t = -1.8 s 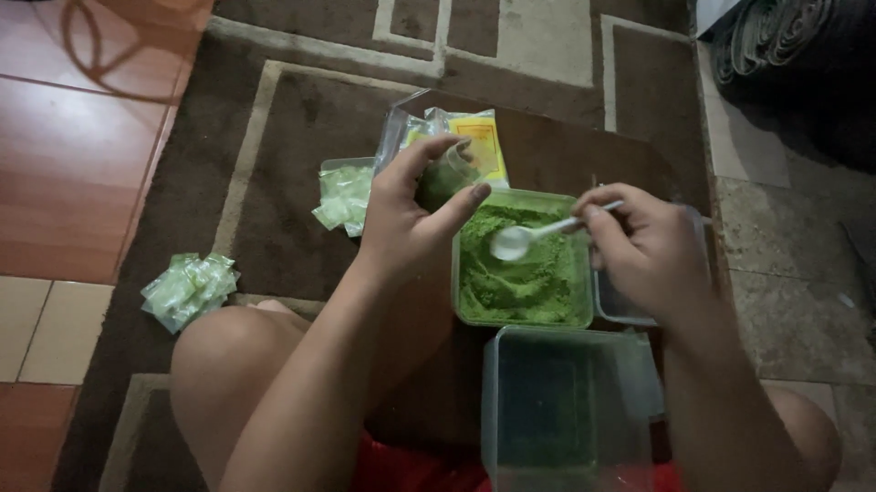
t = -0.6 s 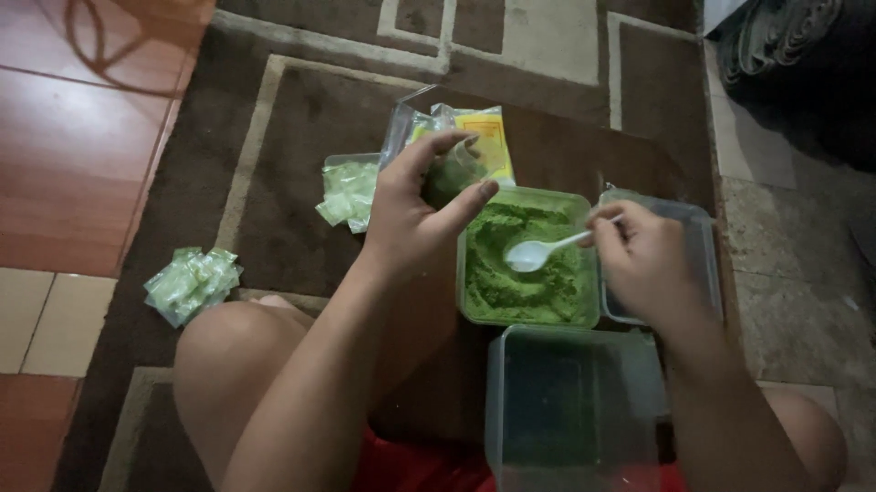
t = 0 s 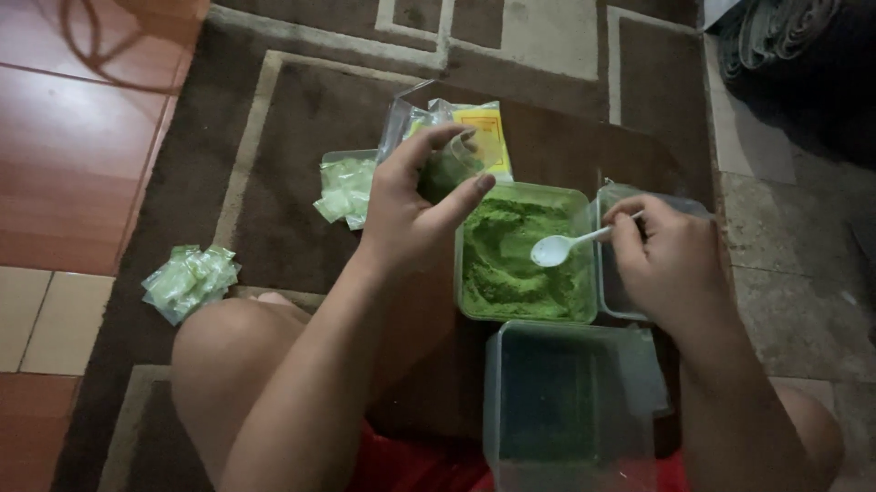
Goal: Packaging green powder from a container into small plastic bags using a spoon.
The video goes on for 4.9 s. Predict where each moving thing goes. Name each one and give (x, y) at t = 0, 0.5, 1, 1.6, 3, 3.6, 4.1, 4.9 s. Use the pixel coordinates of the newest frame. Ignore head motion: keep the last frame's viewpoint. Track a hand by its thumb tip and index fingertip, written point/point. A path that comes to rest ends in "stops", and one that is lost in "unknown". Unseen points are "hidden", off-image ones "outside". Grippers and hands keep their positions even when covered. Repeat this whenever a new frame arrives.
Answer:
white plastic spoon: (580, 241) (530, 236) (541, 245) (533, 238) (540, 240) (552, 240) (538, 226) (528, 257)
right hand: (625, 221)/(610, 222) (552, 218)/(540, 220) (559, 222)/(549, 226) (564, 221)/(546, 226) (571, 223)/(555, 221) (587, 219)/(569, 223) (581, 212)/(561, 213) (553, 268)/(540, 261)

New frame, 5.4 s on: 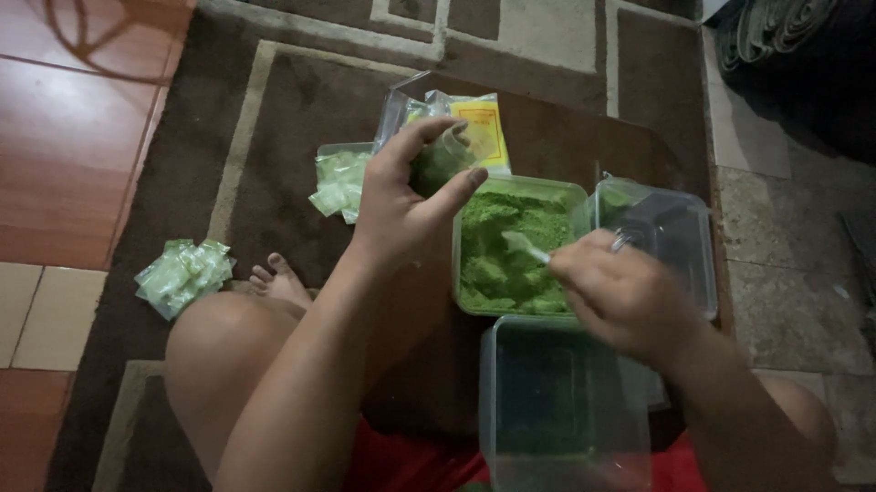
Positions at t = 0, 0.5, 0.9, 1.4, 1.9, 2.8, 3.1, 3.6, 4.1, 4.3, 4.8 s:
white plastic spoon: (535, 253) (540, 241) (533, 245) (528, 232) (559, 220) (564, 204) (550, 231) (565, 223) (559, 217) (555, 241) (563, 243)
right hand: (567, 278)/(556, 264) (580, 233)/(565, 229) (576, 233)/(560, 236) (570, 220)/(555, 224) (599, 214)/(590, 210) (612, 188)/(597, 182) (592, 207)/(582, 204) (605, 200)/(593, 195) (606, 197)/(591, 192) (597, 215)/(584, 214) (601, 235)/(594, 224)

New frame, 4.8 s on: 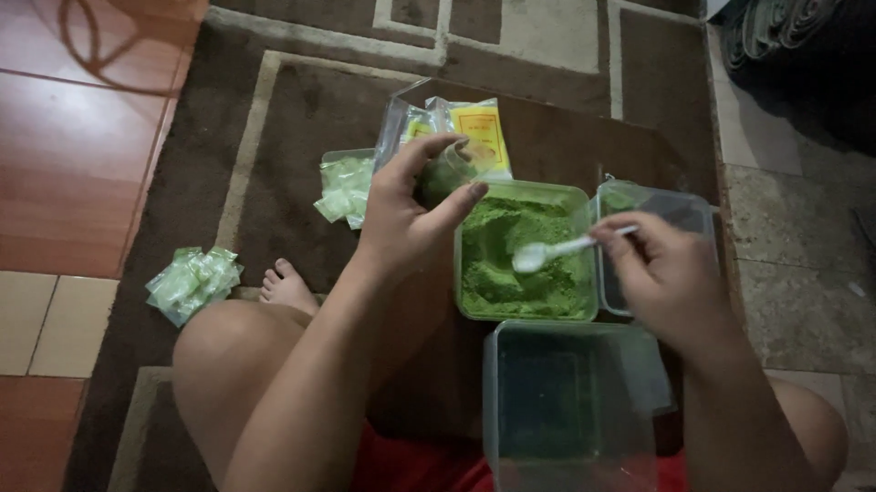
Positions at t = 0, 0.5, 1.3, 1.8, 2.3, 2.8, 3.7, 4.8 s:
white plastic spoon: (565, 249) (567, 242) (550, 274) (569, 259) (549, 260) (606, 247) (603, 248) (574, 275)
small clear plastic bag of green powder: (446, 172) (447, 173) (440, 169) (443, 172) (444, 170) (486, 192) (530, 230) (458, 167)
left hand: (477, 192)/(466, 144) (478, 192)/(465, 144) (473, 186)/(462, 140) (477, 188)/(464, 142) (483, 187)/(465, 136) (510, 216)/(501, 163) (544, 259)/(550, 200) (476, 187)/(471, 137)
right hand: (603, 241)/(596, 230) (610, 246)/(604, 232) (597, 290)/(577, 273) (626, 292)/(606, 264) (590, 272)/(574, 265) (677, 258)/(664, 250) (665, 284)/(669, 285) (630, 274)/(614, 266)

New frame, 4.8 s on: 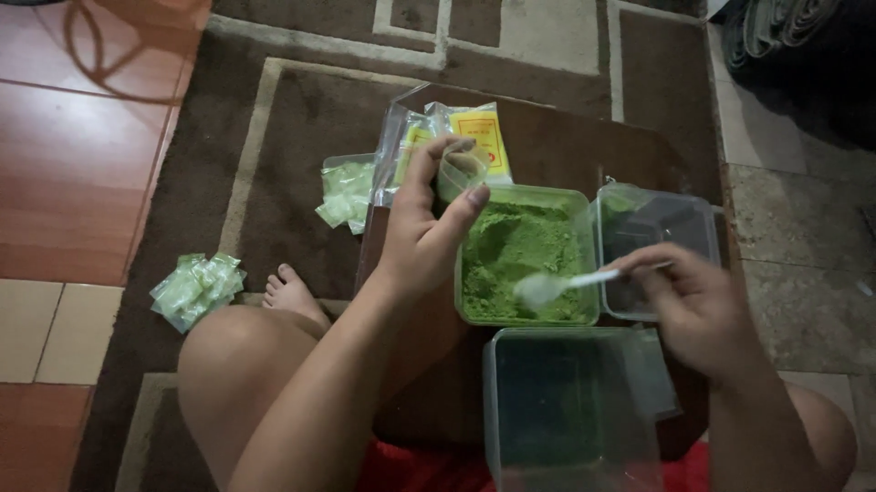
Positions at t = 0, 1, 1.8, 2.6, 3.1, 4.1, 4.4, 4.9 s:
white plastic spoon: (579, 280) (552, 243) (516, 220) (527, 260) (533, 246) (582, 216) (588, 204) (591, 208)
right hand: (636, 279)/(619, 271) (601, 270)/(575, 260) (558, 250)/(532, 243) (584, 298)/(546, 285) (566, 270)/(550, 256) (609, 215)/(599, 204) (608, 190)/(599, 187) (613, 196)/(604, 193)

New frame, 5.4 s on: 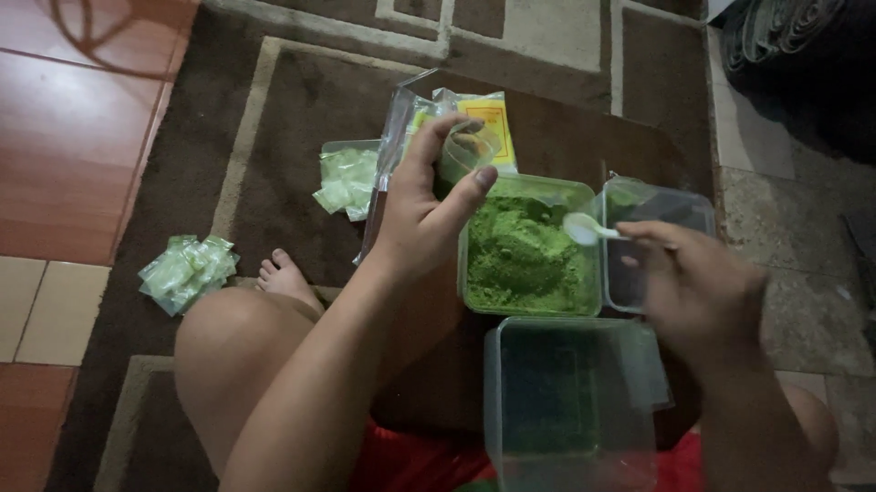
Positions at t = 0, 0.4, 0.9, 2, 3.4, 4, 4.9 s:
white plastic spoon: (608, 234) (594, 245) (600, 237) (591, 246) (589, 243) (586, 257) (618, 242)
small clear plastic bag of green powder: (465, 153) (472, 158) (472, 153) (484, 157) (458, 142) (438, 158) (468, 175)
left hand: (492, 174)/(477, 123) (495, 175)/(482, 125) (496, 175)/(485, 126) (503, 188)/(494, 130) (479, 170)/(460, 114) (457, 184)/(438, 127) (485, 216)/(474, 157)
right hand: (648, 239)/(635, 227) (615, 230)/(605, 231) (633, 222)/(616, 222) (631, 246)/(621, 234) (614, 281)/(611, 268) (609, 281)/(604, 269) (631, 270)/(630, 255)

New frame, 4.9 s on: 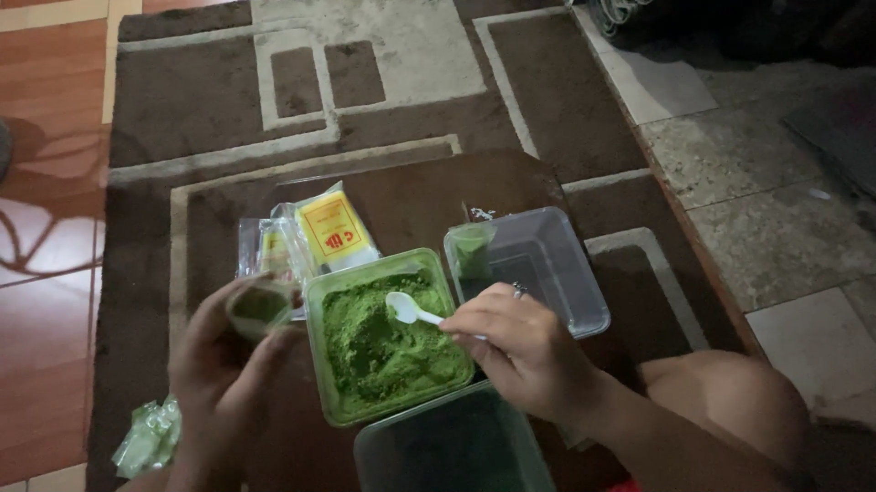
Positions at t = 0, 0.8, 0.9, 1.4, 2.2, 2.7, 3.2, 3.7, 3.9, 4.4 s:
white plastic spoon: (430, 318) (474, 287) (487, 278) (519, 270) (456, 330) (467, 339) (494, 300) (475, 301) (449, 334) (459, 337)
small clear plastic bag of green powder: (259, 309) (307, 283) (317, 282) (378, 291) (401, 313) (404, 322) (370, 311) (321, 297) (308, 295) (326, 297)
left hand: (291, 341)/(267, 285) (334, 303)/(315, 256) (342, 312)/(328, 256) (396, 320)/(380, 263) (419, 336)/(408, 278) (402, 331)/(406, 286) (392, 321)/(377, 268) (356, 306)/(340, 266) (341, 296)/(327, 275) (360, 295)/(342, 278)
right hand: (455, 342)/(444, 329) (527, 274)/(508, 269) (545, 264)/(528, 258) (592, 255)/(573, 253) (505, 394)/(501, 381) (540, 392)/(520, 393) (549, 296)/(535, 290) (511, 297)/(497, 297) (492, 331)/(471, 325) (500, 324)/(480, 324)

